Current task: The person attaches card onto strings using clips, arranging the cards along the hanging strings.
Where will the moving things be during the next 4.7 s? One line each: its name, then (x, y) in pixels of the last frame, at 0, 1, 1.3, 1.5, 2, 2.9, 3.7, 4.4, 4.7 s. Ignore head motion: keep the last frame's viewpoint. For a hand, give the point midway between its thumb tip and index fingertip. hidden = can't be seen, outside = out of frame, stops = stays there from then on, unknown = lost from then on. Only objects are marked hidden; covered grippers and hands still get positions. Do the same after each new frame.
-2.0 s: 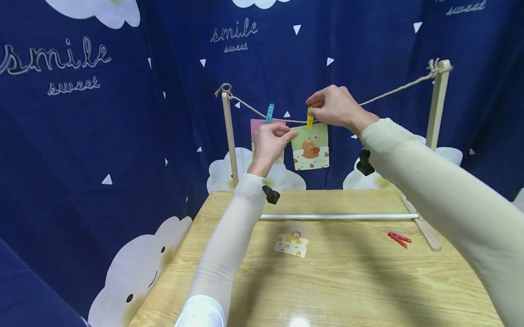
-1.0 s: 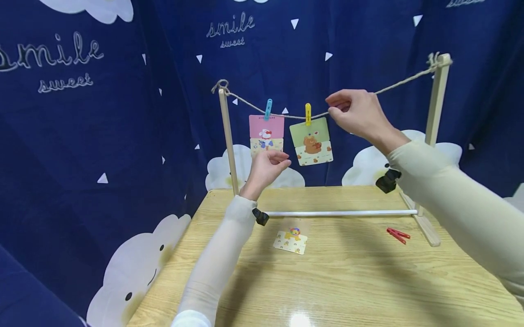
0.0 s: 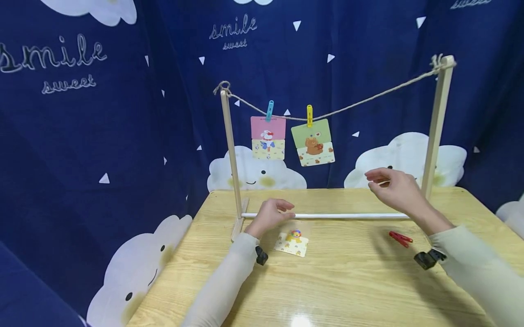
left hand: (297, 211) (301, 228) (299, 229) (299, 230) (299, 231) (299, 232) (296, 234) (294, 232) (292, 231)
right hand: (369, 179) (393, 226) (398, 233) (400, 236) (403, 239) stops

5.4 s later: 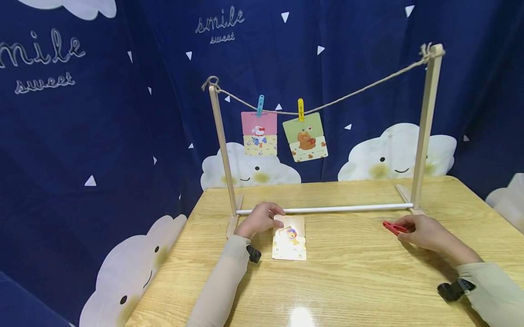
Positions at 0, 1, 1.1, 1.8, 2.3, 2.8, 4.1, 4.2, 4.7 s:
tan and yellow cartoon card: (289, 237) (292, 231) (293, 230) (295, 224) (296, 221) (297, 218) (302, 210) (303, 209) (308, 200)
red clothespin: (395, 228) (394, 227) (394, 227) (395, 227) (394, 227) (393, 226) (389, 215) (389, 213) (389, 201)
left hand: (286, 220) (287, 214) (287, 212) (289, 207) (289, 205) (290, 204) (293, 200) (294, 199) (300, 192)
right hand: (398, 231) (398, 230) (398, 231) (398, 230) (398, 230) (397, 229) (391, 218) (391, 216) (394, 203)

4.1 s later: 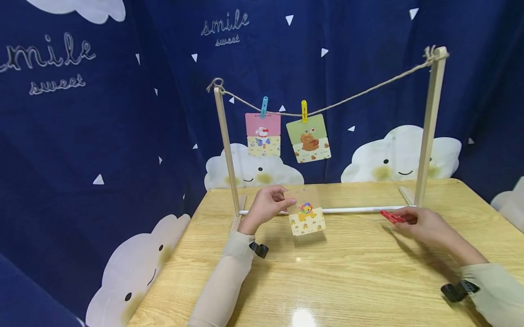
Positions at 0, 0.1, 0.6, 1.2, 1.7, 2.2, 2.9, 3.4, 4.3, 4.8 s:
tan and yellow cartoon card: (305, 211) (306, 209) (311, 200) (321, 190) (330, 177) (337, 171) (349, 156) (358, 147) (363, 137) (361, 135)
red clothespin: (392, 217) (392, 215) (392, 202) (398, 177) (396, 149) (391, 124) (380, 92) (371, 74) (358, 78) (360, 86)
left hand: (296, 200) (297, 199) (303, 193) (313, 180) (322, 167) (328, 159) (339, 141) (348, 133) (353, 123) (352, 122)
right hand: (394, 220) (394, 218) (397, 204) (404, 181) (403, 152) (399, 123) (385, 86) (376, 67) (364, 68) (366, 79)

